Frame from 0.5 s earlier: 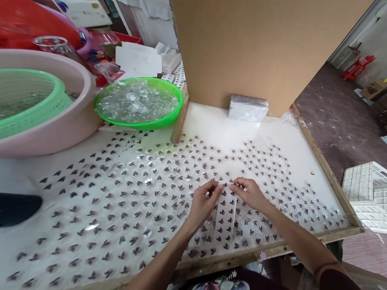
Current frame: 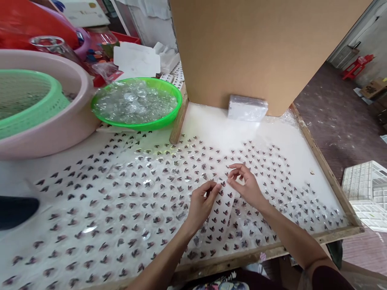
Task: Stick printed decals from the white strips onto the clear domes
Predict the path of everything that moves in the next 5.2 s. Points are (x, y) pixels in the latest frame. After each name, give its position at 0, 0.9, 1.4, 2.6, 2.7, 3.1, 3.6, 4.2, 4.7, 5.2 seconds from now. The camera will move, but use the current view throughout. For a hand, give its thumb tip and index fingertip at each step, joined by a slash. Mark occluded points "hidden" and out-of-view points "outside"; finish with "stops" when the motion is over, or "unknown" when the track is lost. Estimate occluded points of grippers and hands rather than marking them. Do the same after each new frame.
white strip of printed decals: (221, 214) (222, 206) (223, 204) (222, 206) (222, 208) (218, 207) (217, 205) (220, 199) stops
small dark printed decal: (224, 184) (262, 143) (259, 146) hidden hidden hidden hidden hidden hidden hidden
small dark printed decal: hidden hidden hidden hidden hidden hidden (220, 178) (257, 140) (255, 142) hidden
right hand: (229, 179)/(230, 170) (263, 142)/(271, 136) (260, 146)/(262, 137) (235, 175)/(234, 171) (228, 185)/(229, 183) (227, 184)/(227, 184) (221, 177)/(227, 164) (259, 139)/(265, 133) (257, 141)/(258, 133) (264, 141)/(263, 142)

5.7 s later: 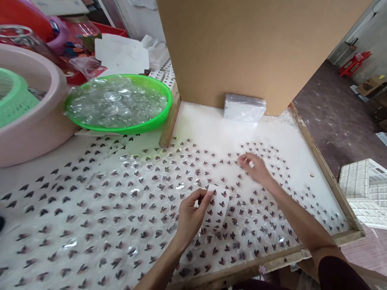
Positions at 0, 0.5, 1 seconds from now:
right hand: (240, 161)/(239, 162) (224, 192)/(223, 192) (216, 190)/(216, 173)

